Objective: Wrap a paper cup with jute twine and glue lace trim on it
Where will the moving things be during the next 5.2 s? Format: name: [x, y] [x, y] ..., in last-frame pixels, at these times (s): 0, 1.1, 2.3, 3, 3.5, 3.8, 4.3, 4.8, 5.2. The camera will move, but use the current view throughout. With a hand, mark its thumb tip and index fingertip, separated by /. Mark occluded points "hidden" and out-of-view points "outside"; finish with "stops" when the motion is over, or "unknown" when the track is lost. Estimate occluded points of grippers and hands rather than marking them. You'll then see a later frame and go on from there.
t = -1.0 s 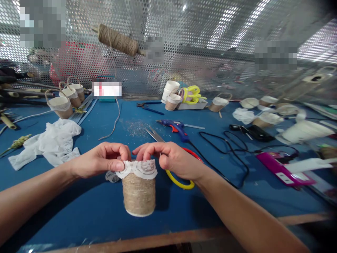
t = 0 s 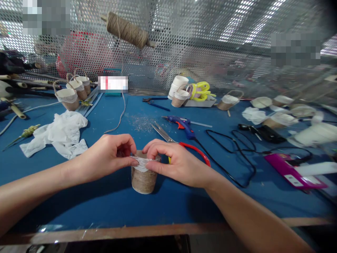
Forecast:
twine-wrapped paper cup: [144, 176] [144, 178] [147, 176] [147, 175] [143, 150] [143, 153] [148, 168] [146, 169] [145, 169]
white lace trim strip: [141, 164] [142, 167] [144, 164] [145, 164] [142, 159] [141, 160] [143, 157] [141, 162] [141, 163]
left hand: [139, 160]/[132, 158] [138, 161]/[133, 166] [143, 162]/[141, 156] [144, 161]/[138, 166] [140, 157]/[137, 160] [141, 160]/[136, 163] [138, 160]/[132, 157] [140, 163]/[134, 162] [141, 163]/[133, 162]
right hand: [145, 164]/[153, 167] [145, 167]/[153, 168] [145, 163]/[152, 167] [145, 165]/[150, 166] [148, 163]/[151, 164] [146, 164]/[150, 164] [159, 144]/[154, 150] [145, 158]/[152, 163] [148, 159]/[151, 163]

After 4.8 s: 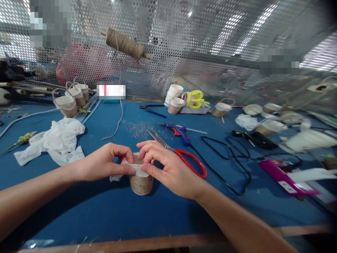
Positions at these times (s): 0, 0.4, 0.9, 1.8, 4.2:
twine-wrapped paper cup: [141, 178] [141, 178] [138, 155] [134, 150] [132, 147]
white lace trim strip: [137, 170] [137, 171] [146, 188] [134, 165] [131, 157]
blue hot glue gun: [179, 131] [179, 131] [179, 131] [180, 129] [185, 151]
left hand: [136, 172]/[129, 171] [136, 171]/[129, 171] [135, 199]/[155, 177] [136, 157]/[136, 144] [135, 143]/[132, 142]
right hand: [141, 166]/[147, 171] [143, 168]/[146, 172] [145, 160]/[149, 162] [178, 133]/[181, 136] [176, 164]/[179, 166]

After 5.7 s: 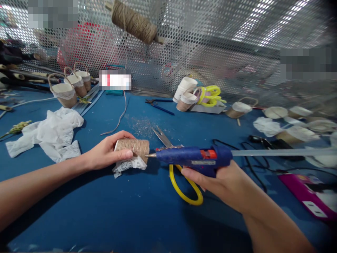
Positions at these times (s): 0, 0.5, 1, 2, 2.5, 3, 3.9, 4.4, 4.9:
blue hot glue gun: [196, 158] [199, 155] [199, 153] [196, 159] [197, 159] [197, 151] stops
left hand: [135, 152]/[135, 142] [136, 154]/[135, 143] [136, 157]/[135, 144] [135, 160]/[135, 144] [136, 158]/[135, 144] [136, 162]/[136, 145] [135, 160]/[135, 144] [135, 161]/[135, 144] [136, 164]/[136, 145]
right hand: [180, 167]/[180, 166] [182, 164]/[193, 176] [182, 162]/[200, 176] [180, 167]/[181, 170] [181, 167]/[183, 170] [181, 161]/[203, 177] [182, 161]/[202, 176] [181, 165]/[203, 181] [183, 164]/[183, 166]

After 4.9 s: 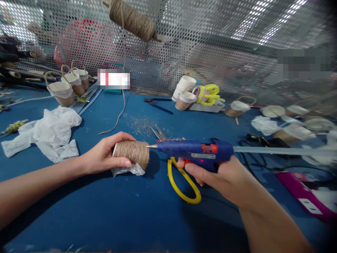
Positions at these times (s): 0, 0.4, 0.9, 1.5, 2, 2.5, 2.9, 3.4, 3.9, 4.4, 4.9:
twine-wrapped paper cup: [132, 154] [133, 155] [132, 154] [132, 153] [132, 151] [131, 147] [132, 147] [134, 156] [132, 152] [131, 145] [129, 138]
white lace trim strip: [130, 170] [136, 172] [135, 171] [134, 170] [130, 166] [130, 162] [130, 163] [136, 173] [133, 170] [128, 160] [129, 154]
blue hot glue gun: [197, 152] [199, 155] [199, 156] [197, 152] [199, 158] [200, 162] [199, 158] [198, 151] [200, 151] [194, 144] [198, 125]
left hand: [134, 164]/[134, 144] [132, 173]/[135, 143] [132, 172]/[134, 142] [133, 167]/[134, 142] [134, 156]/[134, 143] [133, 146]/[133, 144] [133, 153]/[133, 141] [133, 171]/[135, 145] [133, 164]/[134, 141] [129, 143]/[133, 138] [127, 138]/[128, 133]
right hand: [181, 162]/[181, 165] [181, 164]/[194, 177] [180, 164]/[180, 166] [179, 162]/[190, 174] [179, 167]/[186, 177] [180, 172]/[186, 184] [181, 170]/[184, 179] [179, 161]/[191, 175] [182, 161]/[194, 177] [179, 156]/[175, 160] [187, 127]/[190, 138]

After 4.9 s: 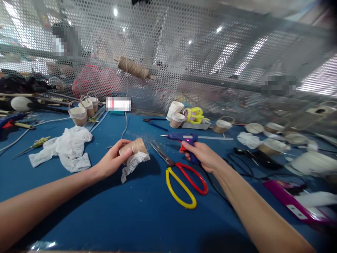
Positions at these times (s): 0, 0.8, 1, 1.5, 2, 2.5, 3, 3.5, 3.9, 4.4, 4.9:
twine-wrapped paper cup: [134, 150] [137, 150] [138, 151] [140, 153] [145, 153] [150, 156] [145, 171] [144, 178] [145, 181] [144, 183] [145, 185]
white lace trim strip: [134, 162] [137, 158] [137, 160] [139, 162] [143, 169] [150, 167] [141, 160] [141, 160] [143, 162] [144, 169] [144, 172]
blue hot glue gun: [185, 140] [179, 145] stops
left hand: [133, 149]/[133, 146] [133, 145]/[135, 150] [133, 146]/[137, 152] [134, 149]/[138, 153] [143, 161]/[140, 153] [135, 174]/[138, 176] [135, 144]/[128, 147] [132, 141]/[127, 144] [131, 149]/[131, 145] [142, 165]/[133, 167] [139, 170]/[131, 169]
right hand: [178, 142]/[182, 151] [182, 144]/[184, 148] [170, 142]/[169, 154] [156, 157]/[156, 157] [161, 157]/[161, 158] [163, 159]/[163, 160] [158, 169]/[158, 169] [158, 174]/[158, 174] [161, 175]/[161, 175] [160, 178]/[159, 179] [161, 180]/[162, 180]

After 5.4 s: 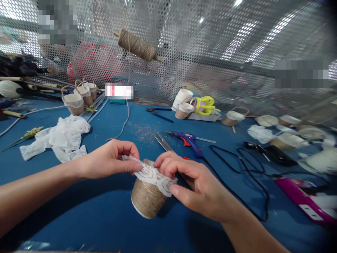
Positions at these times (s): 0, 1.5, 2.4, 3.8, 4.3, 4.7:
twine-wrapped paper cup: [150, 193] [150, 180] [140, 153] [142, 157] [145, 159] [149, 165]
white lace trim strip: [150, 175] [157, 165] [131, 156] [133, 159] [133, 163] [135, 168]
right hand: [168, 184]/[170, 186] [169, 177]/[170, 179] [163, 166]/[161, 159] [162, 175]/[151, 166] [178, 148]/[166, 149] [177, 146]/[156, 145]

